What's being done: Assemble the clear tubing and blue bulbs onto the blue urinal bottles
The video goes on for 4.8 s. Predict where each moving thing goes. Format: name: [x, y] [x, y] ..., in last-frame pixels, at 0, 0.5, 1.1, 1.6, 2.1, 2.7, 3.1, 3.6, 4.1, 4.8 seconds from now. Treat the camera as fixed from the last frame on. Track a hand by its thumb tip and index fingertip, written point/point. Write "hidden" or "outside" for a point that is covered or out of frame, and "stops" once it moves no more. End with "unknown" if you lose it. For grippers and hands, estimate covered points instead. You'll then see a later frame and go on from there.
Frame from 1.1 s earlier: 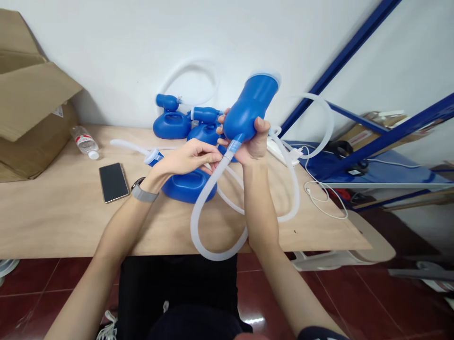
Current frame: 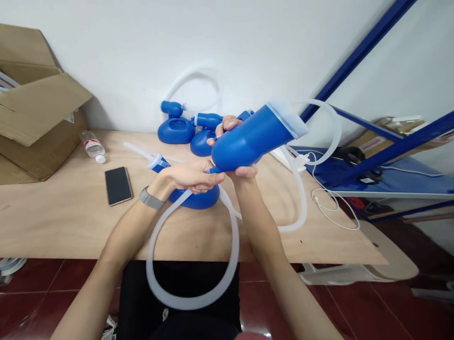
blue bulb with handle: [252, 140] [207, 135] [187, 147] [204, 138] [204, 140] [204, 143] [205, 144] [205, 152] [210, 154] [216, 153]
clear tube with connector cap: [190, 304] [177, 250] [177, 250] [193, 249] [199, 249] [196, 259] stops
translucent lid with strap: [289, 116] [221, 111] [189, 130] [208, 125] [207, 126] [205, 128] [206, 128] [200, 135] [197, 143] [202, 142]
left hand: [232, 177]/[203, 183] [167, 137]/[161, 130] [152, 136]/[150, 133] [187, 155]/[188, 159] [149, 124]/[157, 129] [189, 151]/[174, 158] [184, 151]/[167, 158] [202, 142]/[192, 138] [202, 144]/[207, 132] [214, 155]/[213, 128]
right hand: [235, 173]/[230, 128] [196, 150]/[196, 138] [175, 156]/[179, 151] [193, 147]/[197, 145] unknown

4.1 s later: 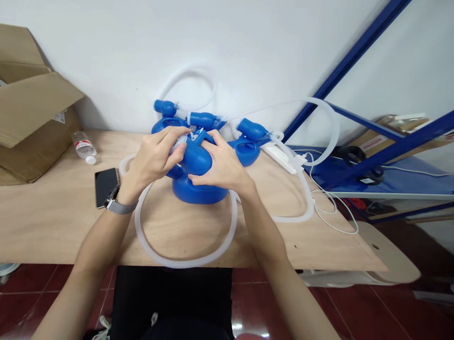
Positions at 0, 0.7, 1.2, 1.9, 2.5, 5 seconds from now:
blue bulb with handle: [196, 156] [203, 155] [200, 175] [198, 159] [198, 150] [193, 149]
translucent lid with strap: [180, 144] [186, 144] [173, 142] [168, 203] stops
white plastic ring: hidden hidden [181, 167] [180, 153] [181, 141] [165, 165]
left hand: [184, 146]/[191, 133] [197, 157]/[199, 128] [170, 127]/[179, 134] [156, 141]/[148, 128] [184, 148]/[177, 152] [151, 183]/[158, 178]
right hand: [188, 177]/[188, 146] [196, 176]/[201, 160] [206, 200]/[190, 173] [195, 181]/[196, 154] [190, 168]/[195, 143] [189, 162]/[197, 144]

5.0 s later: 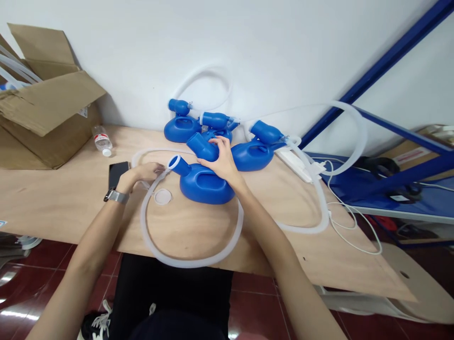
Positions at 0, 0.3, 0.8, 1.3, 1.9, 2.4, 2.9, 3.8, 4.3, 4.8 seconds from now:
blue bulb with handle: [203, 147] [199, 148] [199, 151] [212, 146] [217, 141] [233, 134] [240, 139] [225, 151] [214, 146] [205, 152]
clear tube with connector cap: [186, 263] [191, 269] [189, 266] [189, 266] [189, 266] [189, 266] [189, 266] [189, 266] [189, 266] [188, 273]
white plastic ring: hidden [163, 167] [180, 140] [178, 147] [218, 228] [215, 220] [208, 119] [202, 147] [193, 141] [191, 149]
left hand: [159, 178]/[167, 174] [162, 170]/[165, 170] [177, 139]/[190, 129] [195, 121]/[212, 123] [211, 151]/[214, 139] [209, 224]/[218, 229] [211, 134]/[197, 133] [231, 163]/[234, 124] [181, 143]/[179, 134] [155, 180]/[150, 173]
right hand: [198, 161]/[208, 143] [197, 162]/[203, 142] [196, 162]/[201, 142] [201, 161]/[208, 135] [212, 151]/[220, 130] [225, 150]/[234, 123] [232, 161]/[242, 124] [215, 168]/[221, 136] [206, 156]/[214, 136] [199, 158]/[206, 145]

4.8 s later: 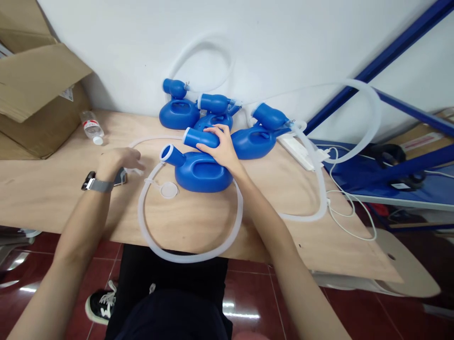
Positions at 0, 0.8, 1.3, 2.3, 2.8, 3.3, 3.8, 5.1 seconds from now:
blue bulb with handle: [201, 140] [200, 140] [201, 142] [202, 143] [201, 144] [195, 140] [196, 140] [207, 121]
translucent lid with strap: [168, 190] [168, 190] [168, 190] [168, 190] [168, 190] [168, 190] [168, 190] [180, 102]
left hand: [150, 170]/[145, 162] [156, 135]/[160, 134] [165, 144]/[174, 139] [182, 141]/[184, 134] [186, 152]/[187, 144] [185, 151]/[186, 149] [179, 160]/[175, 137] [178, 110]/[179, 96]
right hand: [195, 145]/[203, 132] [195, 147]/[201, 133] [196, 148]/[202, 135] [197, 148]/[206, 138] [191, 156]/[205, 137] [188, 155]/[201, 135] [187, 156]/[202, 134] [199, 140]/[214, 106]

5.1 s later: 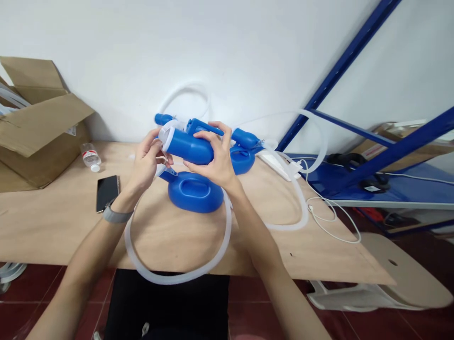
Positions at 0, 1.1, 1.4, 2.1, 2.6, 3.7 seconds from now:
blue bulb with handle: [190, 146] [189, 156] [189, 157] [206, 153] [201, 155] [215, 156]
translucent lid with strap: [167, 135] [165, 147] [166, 149] [188, 141] [178, 148] hidden
left hand: [166, 140]/[167, 130] [169, 125]/[181, 141] [163, 120]/[184, 137] [194, 149]/[197, 140] [187, 144]/[184, 148] [200, 162]/[217, 152]
right hand: [185, 162]/[194, 136] [187, 165]/[188, 148] [185, 167]/[183, 158] [191, 164]/[216, 125] [194, 157]/[204, 142] [209, 158]/[208, 164]

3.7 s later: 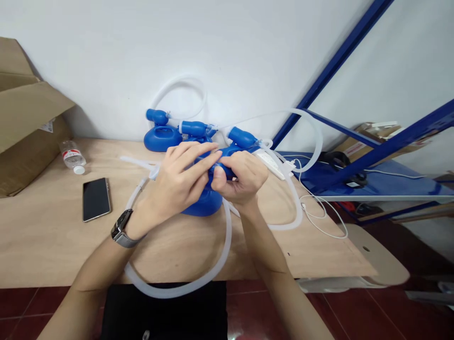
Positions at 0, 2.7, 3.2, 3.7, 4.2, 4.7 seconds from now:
blue bulb with handle: [223, 162] [257, 127] [263, 136] [251, 142] [245, 138] [245, 140]
clear tube with connector cap: [174, 292] [179, 285] [189, 289] [204, 337] [184, 282] [185, 288]
translucent lid with strap: hidden [312, 108] [326, 114] [307, 127] [293, 142] [294, 143]
left hand: [206, 169]/[225, 157] [176, 156]/[183, 147] [201, 160]/[192, 171] [207, 152]/[191, 173] [194, 146]/[179, 138] [192, 138]/[193, 156]
right hand: [218, 166]/[215, 171] [249, 143]/[224, 128] [251, 166]/[231, 131] [228, 174]/[239, 128] [245, 164]/[271, 120] [253, 166]/[273, 122]

